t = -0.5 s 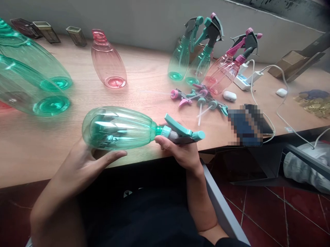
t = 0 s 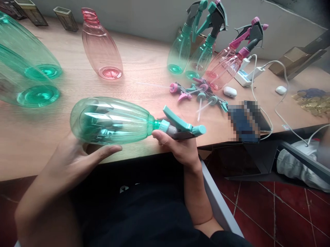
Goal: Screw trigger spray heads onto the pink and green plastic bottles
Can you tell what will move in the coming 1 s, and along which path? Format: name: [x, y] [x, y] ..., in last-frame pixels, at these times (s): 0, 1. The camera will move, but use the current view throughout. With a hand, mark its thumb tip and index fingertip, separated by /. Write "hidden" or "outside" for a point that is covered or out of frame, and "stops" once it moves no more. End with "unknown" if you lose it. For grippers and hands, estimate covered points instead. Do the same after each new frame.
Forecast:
left hand: [122, 143]/[118, 124] [122, 143]/[109, 113]

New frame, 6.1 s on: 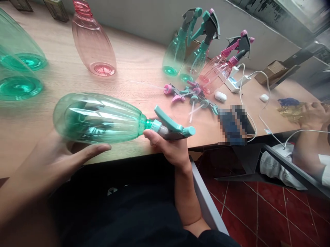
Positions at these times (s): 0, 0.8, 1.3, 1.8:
left hand: [110, 141]/[96, 110] [110, 142]/[107, 121] stops

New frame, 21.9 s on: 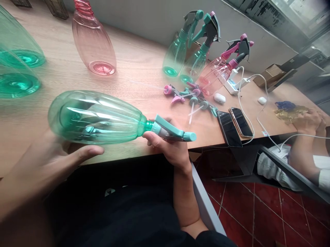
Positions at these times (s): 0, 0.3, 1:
left hand: [108, 141]/[99, 108] [112, 144]/[79, 90] [110, 142]/[103, 122]

